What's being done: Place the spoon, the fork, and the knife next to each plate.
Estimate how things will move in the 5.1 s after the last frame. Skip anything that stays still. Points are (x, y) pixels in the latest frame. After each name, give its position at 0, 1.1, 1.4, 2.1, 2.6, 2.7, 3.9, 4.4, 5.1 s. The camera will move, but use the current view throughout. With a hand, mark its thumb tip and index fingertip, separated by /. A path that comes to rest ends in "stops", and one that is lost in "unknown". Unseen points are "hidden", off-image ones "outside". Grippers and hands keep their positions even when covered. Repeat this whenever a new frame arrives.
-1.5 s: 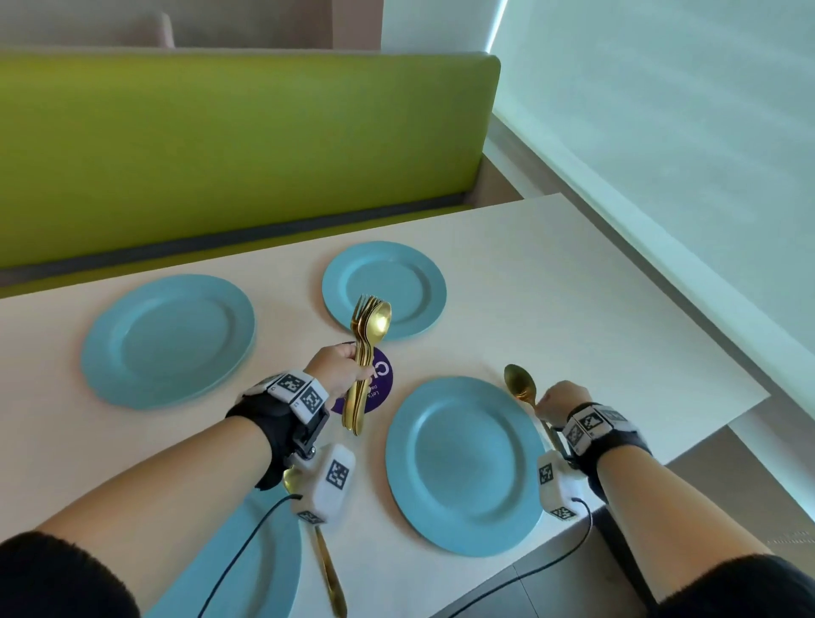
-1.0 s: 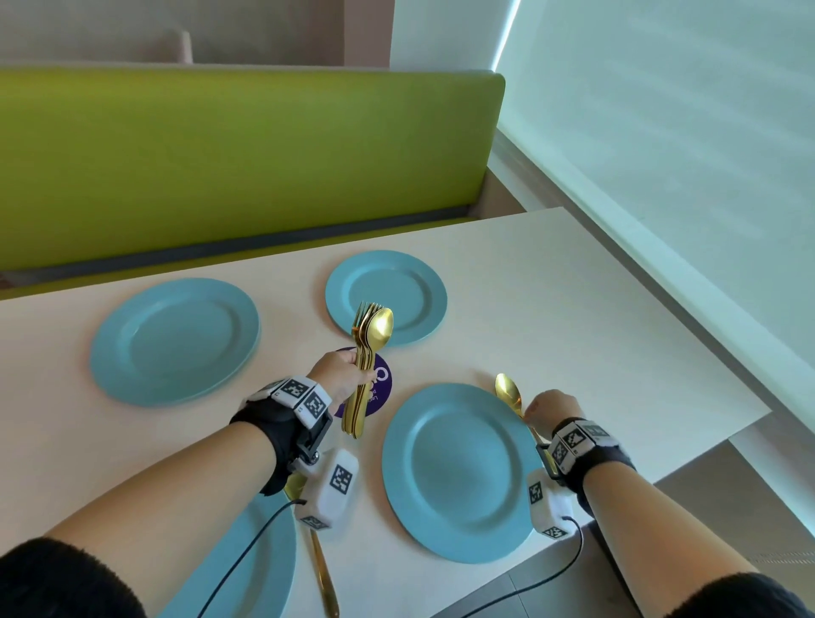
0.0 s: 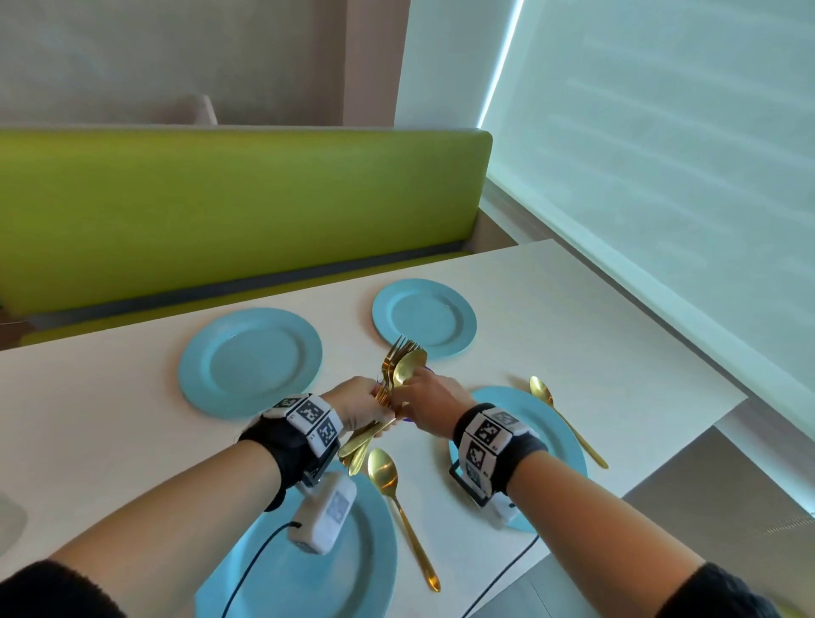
bunch of gold cutlery: (381, 401) (349, 327) (349, 331) (348, 337) (318, 357) (310, 359) (234, 349) (241, 347) (258, 341)
gold spoon: (388, 414) (476, 300) stops
gold spoon: hidden hidden hidden (356, 338) (325, 377) (316, 379) (329, 337) (322, 335) (323, 340)
left hand: (390, 419)/(394, 416) (352, 338)/(358, 332) (350, 342)/(357, 333) (356, 345)/(357, 340) (335, 370)/(335, 368) (325, 373)/(326, 370) (236, 350)/(246, 349) (241, 353)/(252, 345) (269, 349)/(272, 341)
right hand: (398, 403)/(389, 401) (482, 305)/(487, 310) (482, 308)/(485, 312) (417, 297)/(412, 297) (333, 364)/(330, 367) (325, 364)/(323, 367) (336, 339)/(339, 347) (331, 342)/(332, 348) (282, 335)/(277, 332)

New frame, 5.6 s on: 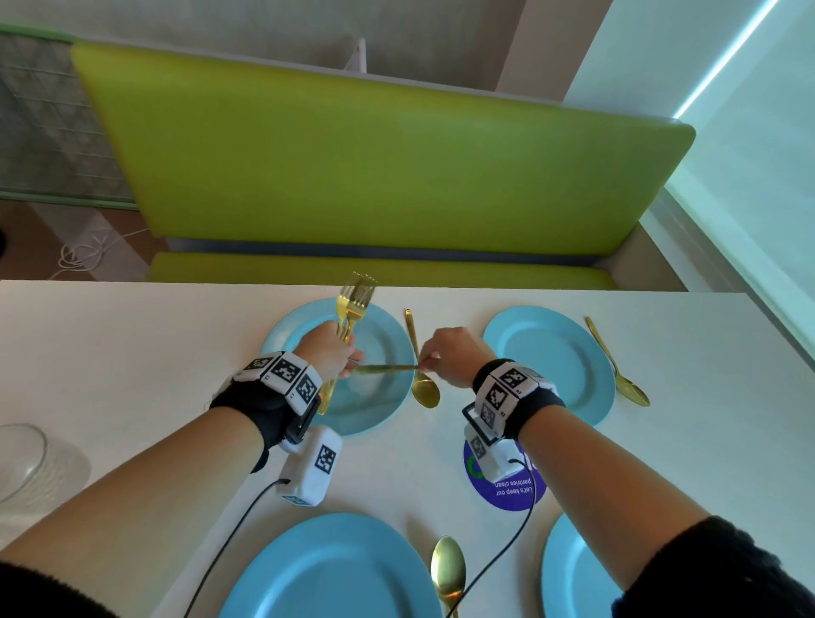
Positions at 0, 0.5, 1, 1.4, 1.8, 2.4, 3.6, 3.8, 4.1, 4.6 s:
bunch of gold cutlery: (341, 339) (342, 338) (345, 341) (346, 349) (343, 362) (217, 433) (118, 342) (121, 336) (130, 336) (138, 346)
gold fork: (397, 368) (463, 368) (469, 356) stops
gold fork: hidden hidden hidden hidden hidden (225, 454) (239, 383) (238, 370) (252, 358) (252, 358)
left hand: (350, 339)/(353, 344) (348, 339)/(355, 340) (350, 343)/(358, 342) (352, 351)/(361, 350) (349, 376)/(351, 370) (229, 453)/(225, 447) (135, 346)/(136, 348) (138, 338)/(137, 343) (149, 339)/(141, 340) (151, 346)/(155, 349)
right hand: (422, 359)/(418, 364) (467, 368)/(475, 375) (476, 364)/(485, 367) (479, 359)/(483, 365) (428, 349)/(437, 345) (228, 453)/(240, 446) (242, 385)/(259, 385) (246, 382)/(254, 384) (259, 364)/(279, 357) (247, 356)/(282, 358)

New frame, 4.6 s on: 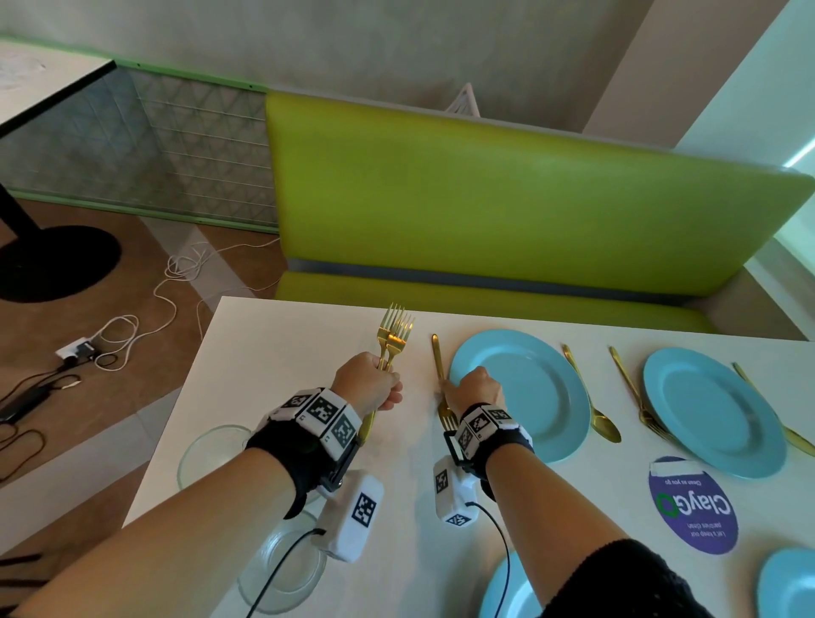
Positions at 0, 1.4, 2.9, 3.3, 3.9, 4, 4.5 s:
gold fork: hidden (620, 581) outside outside outside outside outside
left hand: (395, 368)/(397, 371) (601, 581)/(609, 561) (623, 611)/(629, 607) outside outside outside outside
right hand: (443, 381)/(467, 384) outside outside outside outside outside outside

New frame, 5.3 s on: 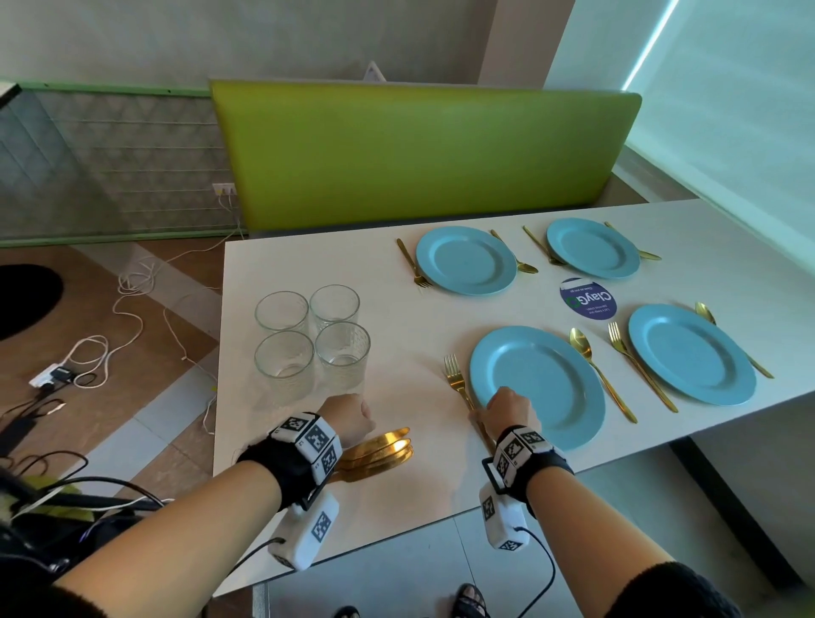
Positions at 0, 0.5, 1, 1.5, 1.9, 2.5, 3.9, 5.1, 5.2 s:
bunch of gold knives: (357, 461) (357, 461) (350, 456) (378, 430) (407, 424) (391, 413) (393, 402) (411, 394) (422, 391)
gold knife: hidden hidden hidden hidden hidden (446, 420) (454, 409) (459, 404) (459, 404)
left hand: (371, 418)/(367, 415) (323, 469)/(314, 439) (316, 459)/(321, 454) (368, 448)/(366, 449) (408, 440)/(410, 438) (388, 426)/(398, 425) (393, 414)/(402, 411) (410, 405)/(417, 403) (421, 402)/(427, 401)
right hand: (476, 413)/(492, 409) (474, 400)/(494, 404) (455, 423)/(466, 418) (398, 442)/(407, 447) (408, 423)/(411, 429) (447, 420)/(445, 429) (466, 417)/(461, 419) (508, 408)/(507, 413) (512, 408)/(510, 417)

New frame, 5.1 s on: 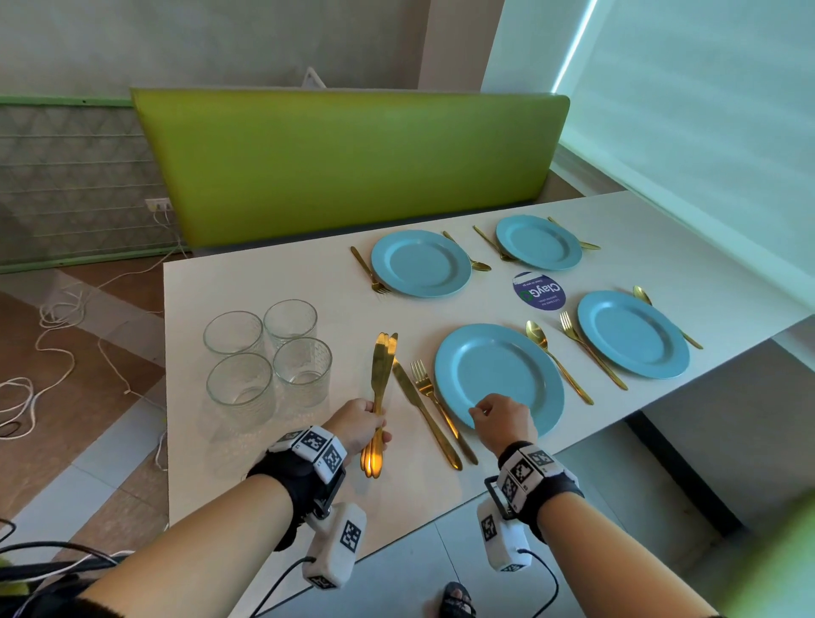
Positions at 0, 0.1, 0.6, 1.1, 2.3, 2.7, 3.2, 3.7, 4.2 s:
bunch of gold knives: (378, 405) (388, 402) (488, 370) (510, 321) (530, 310) (527, 308) hidden hidden hidden
gold knife: hidden hidden (484, 382) (563, 349) (558, 364) (559, 357) stops
gold knife: hidden hidden hidden hidden hidden hidden (524, 302) (505, 301) (518, 239)
gold knife: hidden hidden hidden hidden hidden hidden (496, 300) (469, 283) (439, 239)
left hand: (379, 415)/(385, 412) (389, 411)/(395, 409) (489, 391)/(491, 386) (510, 334)/(512, 330) (536, 319)/(531, 317) (532, 318)/(535, 317) (514, 321)/(501, 311) (478, 286)/(477, 293) (445, 245)/(448, 247)
right hand: (475, 406)/(474, 411) (478, 406)/(478, 414) (487, 376)/(498, 391) (575, 344)/(583, 350) (592, 353)/(585, 357) (577, 338)/(581, 343) (525, 335)/(512, 324) (507, 314)/(505, 307) (513, 238)/(521, 245)

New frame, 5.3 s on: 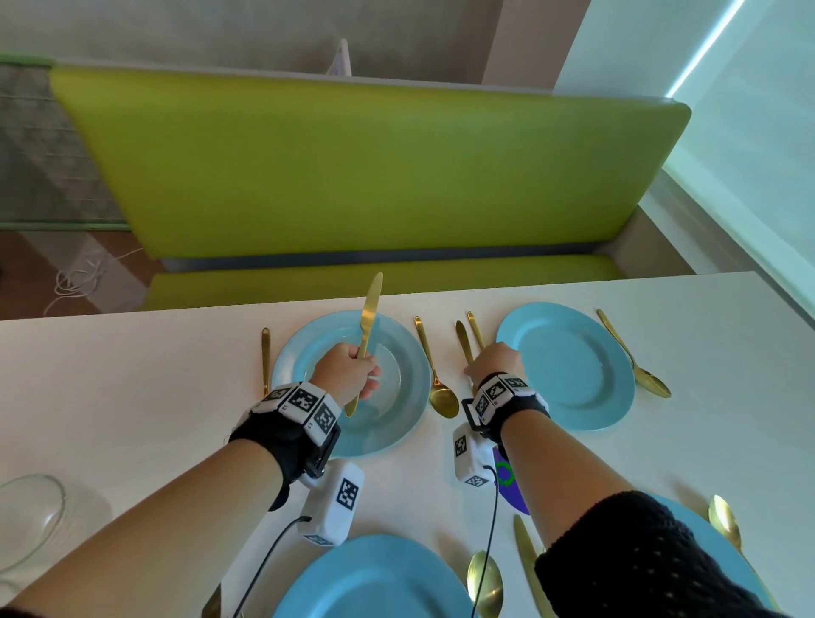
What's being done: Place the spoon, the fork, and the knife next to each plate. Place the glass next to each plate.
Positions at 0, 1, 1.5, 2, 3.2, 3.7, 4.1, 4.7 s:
gold knife: (364, 344) (353, 361) (334, 389) (111, 556) (177, 400) (191, 392) (179, 400) outside
left hand: (371, 353)/(374, 358) (359, 368)/(363, 374) (335, 407)/(343, 406) (186, 513)/(201, 476) (88, 351)/(79, 348) (103, 352)/(100, 350) (73, 369)/(66, 367) outside
right hand: (474, 366)/(480, 369) (474, 358)/(484, 359) (359, 382)/(346, 365) (222, 538)/(199, 534) (245, 384)/(258, 386) (257, 377)/(264, 379) (255, 377)/(260, 382) (174, 577)/(210, 557)

